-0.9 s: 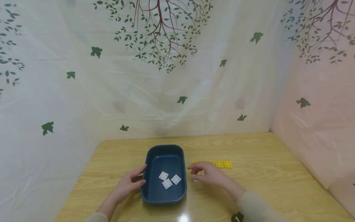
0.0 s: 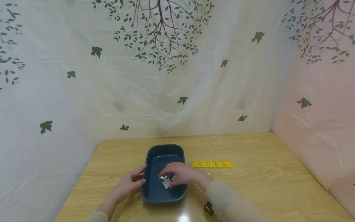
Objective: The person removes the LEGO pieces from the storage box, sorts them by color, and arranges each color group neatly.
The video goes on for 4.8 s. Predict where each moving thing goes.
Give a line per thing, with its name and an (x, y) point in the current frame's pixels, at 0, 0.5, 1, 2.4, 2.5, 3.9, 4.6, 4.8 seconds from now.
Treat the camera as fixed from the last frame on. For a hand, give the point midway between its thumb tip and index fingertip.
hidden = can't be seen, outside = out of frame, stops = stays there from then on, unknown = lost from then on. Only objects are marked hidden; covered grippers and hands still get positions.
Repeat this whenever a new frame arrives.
white square LEGO piece: (163, 177) (163, 177) (163, 176) (155, 185) (155, 186) (163, 180) (190, 170) (198, 172)
right hand: (165, 181) (164, 180) (164, 181) (156, 186) (155, 186) (162, 181) (190, 171) (197, 172)

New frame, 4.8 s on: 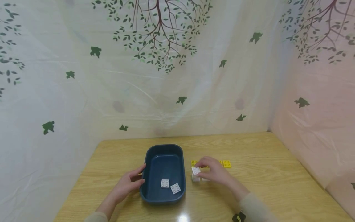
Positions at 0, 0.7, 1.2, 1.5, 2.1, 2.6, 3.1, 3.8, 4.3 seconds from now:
white square LEGO piece: (196, 171) (212, 172) (216, 173) (215, 175) (215, 176) stops
right hand: (195, 171) (211, 173) (215, 173) (215, 176) (215, 177) (215, 176) (215, 173) (183, 171) (165, 174)

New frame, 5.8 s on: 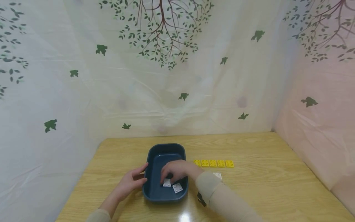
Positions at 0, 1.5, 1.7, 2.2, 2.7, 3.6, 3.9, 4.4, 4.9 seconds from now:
white square LEGO piece: (167, 183) (163, 160) (166, 160) (180, 159) (201, 160) (222, 163) (222, 165) stops
left hand: (148, 170) (150, 161) (150, 160) (150, 161) (150, 163) (150, 163) (150, 161) stops
right hand: (166, 184) (162, 160) (165, 161) (179, 159) (200, 161) (221, 164) stops

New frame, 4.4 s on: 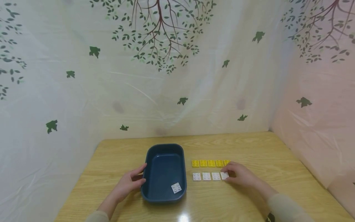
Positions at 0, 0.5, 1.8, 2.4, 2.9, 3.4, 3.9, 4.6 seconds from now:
white square LEGO piece: (176, 188) (176, 188) (176, 188) (177, 191) (173, 191) (167, 190) (166, 191) (171, 182)
right hand: (223, 176) (223, 176) (171, 188) (173, 192) (170, 192) (166, 192) (166, 193) (171, 184)

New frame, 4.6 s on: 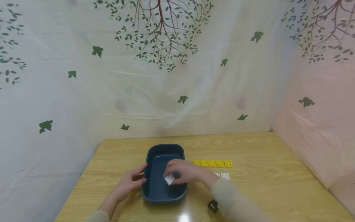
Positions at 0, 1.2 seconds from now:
white square LEGO piece: (170, 179) (208, 169)
right hand: (169, 180) (207, 169)

